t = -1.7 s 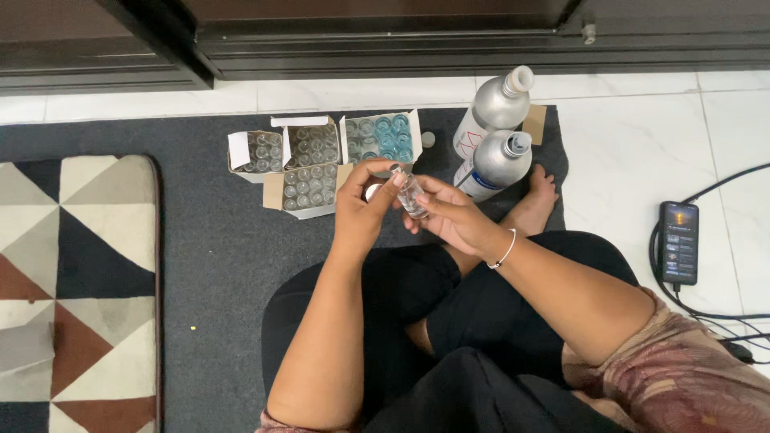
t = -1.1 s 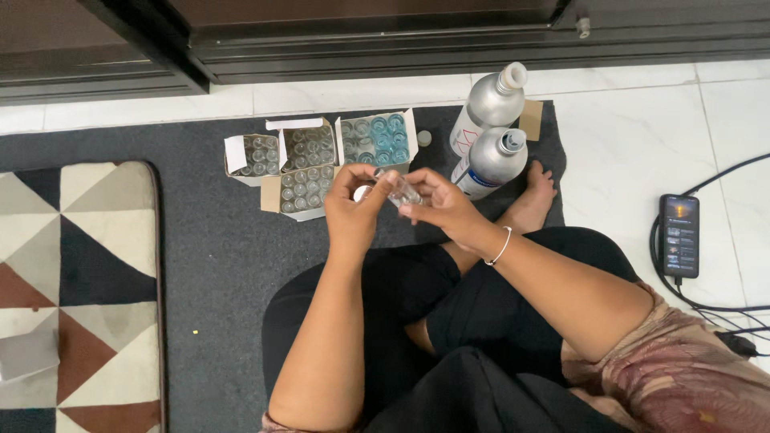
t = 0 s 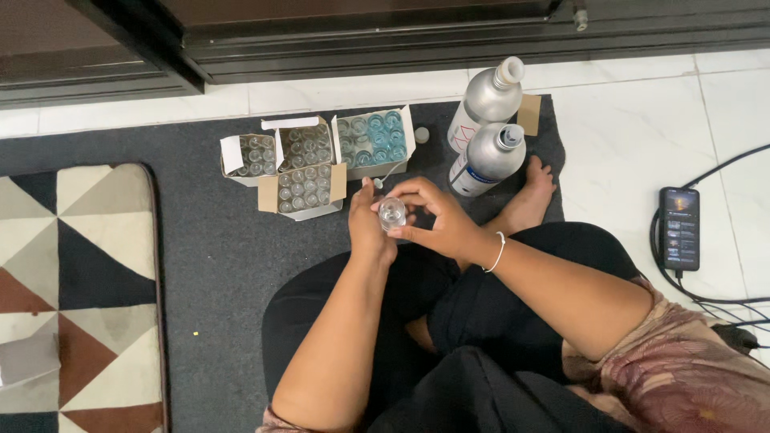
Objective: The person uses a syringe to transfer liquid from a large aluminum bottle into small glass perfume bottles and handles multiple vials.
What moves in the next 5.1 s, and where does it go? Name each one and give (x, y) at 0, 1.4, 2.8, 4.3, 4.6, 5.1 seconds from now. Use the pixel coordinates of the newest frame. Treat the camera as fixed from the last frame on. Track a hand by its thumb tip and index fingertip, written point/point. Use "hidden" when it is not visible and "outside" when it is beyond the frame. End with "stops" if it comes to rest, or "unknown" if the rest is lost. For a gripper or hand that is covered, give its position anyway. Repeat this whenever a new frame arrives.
small clear glass perfume bottle: (392, 214) (367, 211) (367, 210) (389, 212) (397, 212) (406, 217)
spray pump cap with dip tube: (378, 183) (368, 181) (368, 180) (386, 185) (392, 183) (398, 183)
plastic syringe with long needle: (511, 133) (519, 126) (533, 110) (686, 145) (608, 172) (575, 179)
left hand: (367, 179)/(377, 191) (356, 175)/(366, 192) (361, 174)/(364, 185) (379, 177)/(381, 193) (384, 175)/(390, 183) (391, 171)/(387, 187)
right hand: (385, 233)/(388, 195) (516, 124)/(503, 119) (544, 95)/(521, 87) outside/(751, 194) (757, 161)/(678, 145) (715, 161)/(640, 146)

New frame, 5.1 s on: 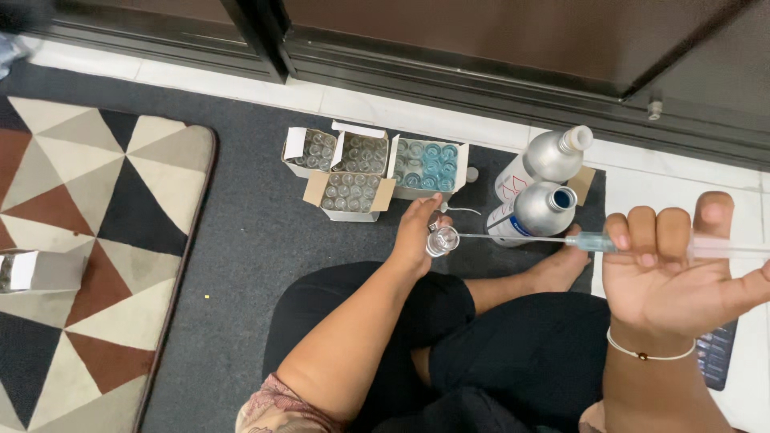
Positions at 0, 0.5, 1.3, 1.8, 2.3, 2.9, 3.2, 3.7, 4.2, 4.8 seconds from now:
small clear glass perfume bottle: (442, 242) (444, 243) (441, 241) (428, 240) (420, 237) stops
spray pump cap with dip tube: (443, 208) (445, 207) (443, 208) (434, 207) (427, 205) stops
plastic syringe with long needle: (632, 244) (632, 243) (673, 244) (751, 226) (615, 183) (604, 176) (590, 176) (583, 170) (583, 171) (590, 175)
left hand: (440, 195)/(431, 209) (441, 196)/(438, 206) (440, 196)/(433, 208) (429, 197)/(430, 203) (424, 192)/(420, 208) stops
right hand: outside/(703, 230) (766, 247)/(727, 208) outside/(762, 240) outside (642, 179)/(627, 163) (628, 168)/(614, 158) (604, 169)/(596, 156) (593, 166)/(591, 145) (601, 162)/(582, 148) (619, 170)/(589, 152)

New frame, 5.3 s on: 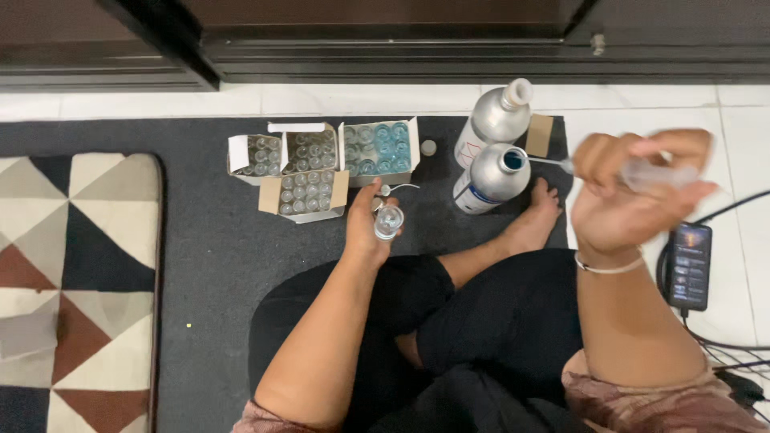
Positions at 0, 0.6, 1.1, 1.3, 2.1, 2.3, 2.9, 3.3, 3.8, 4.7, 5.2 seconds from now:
plastic syringe with long needle: (620, 172) (569, 212) (555, 204) (555, 204) (658, 214) (631, 175) (528, 136) (523, 132) (525, 132) (597, 157) (609, 222)
right hand: (705, 193)/(639, 156) (697, 220)/(652, 185) (675, 201)/(636, 175) (666, 192)/(629, 179) (763, 242)/(729, 205) (700, 174)/(675, 155) (540, 127)/(516, 118) (536, 125)/(523, 103) (543, 125)/(520, 107) (664, 167)/(611, 120) (745, 267)/(684, 228)

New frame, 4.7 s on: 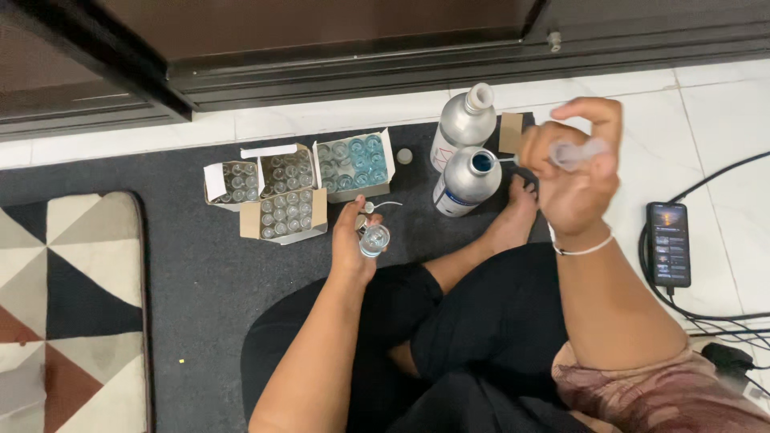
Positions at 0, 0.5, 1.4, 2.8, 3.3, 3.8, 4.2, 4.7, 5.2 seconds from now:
plastic syringe with long needle: (556, 154) (572, 218) (519, 213) (602, 153) (504, 134) (498, 132) (500, 130) (503, 129) (552, 153)
right hand: (618, 159)/(565, 117) (700, 250)/(640, 217) (626, 206)/(585, 169) (684, 152)/(668, 115) (517, 125)/(513, 97) (508, 118)/(499, 93) (516, 115)/(502, 103) (525, 116)/(501, 108) (628, 153)/(575, 118)

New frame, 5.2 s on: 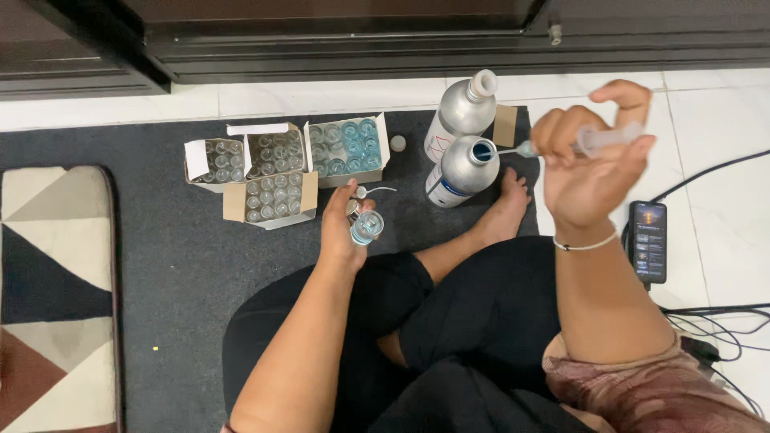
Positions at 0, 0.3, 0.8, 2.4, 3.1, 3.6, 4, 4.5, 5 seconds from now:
plastic syringe with long needle: (568, 144) (638, 181) (554, 212) (631, 165) (503, 131) (497, 121) (500, 121) (498, 120) (504, 120)
left hand: (353, 181)/(354, 195) (353, 180)/(353, 195) (356, 179)/(354, 193) (359, 177)/(363, 191) stops
right hand: (649, 146)/(593, 109) (766, 235)/(701, 176) (685, 228)/(629, 163) (687, 184)/(670, 200) (520, 128)/(502, 113) (514, 108)/(504, 84) (510, 107)/(508, 79) (511, 105)/(499, 81) (523, 102)/(502, 80)

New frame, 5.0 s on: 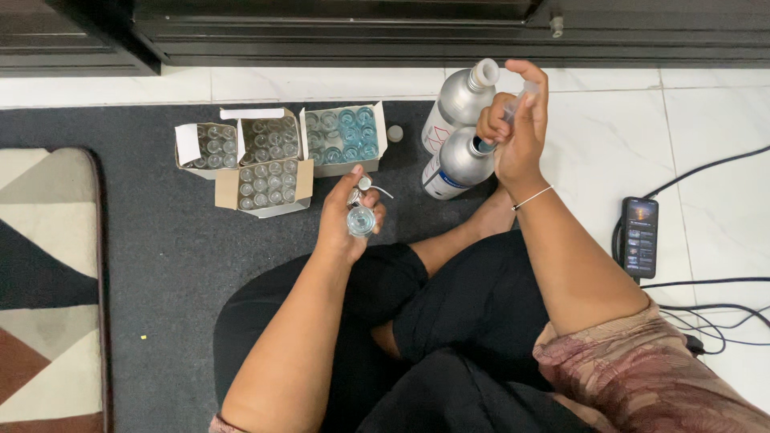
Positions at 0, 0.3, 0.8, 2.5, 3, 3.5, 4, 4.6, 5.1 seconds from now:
plastic syringe with long needle: (509, 112) (546, 120) (604, 190) (618, 135) (563, 127) (509, 112) (509, 110) (575, 145) (572, 209)
right hand: (529, 94)/(507, 71) (605, 116)/(567, 69) (682, 204)/(660, 228) (674, 155)/(623, 122) (604, 113)/(615, 90) (528, 98)/(519, 83) (533, 90)/(517, 82) (651, 162)/(616, 112) (696, 235)/(653, 186)

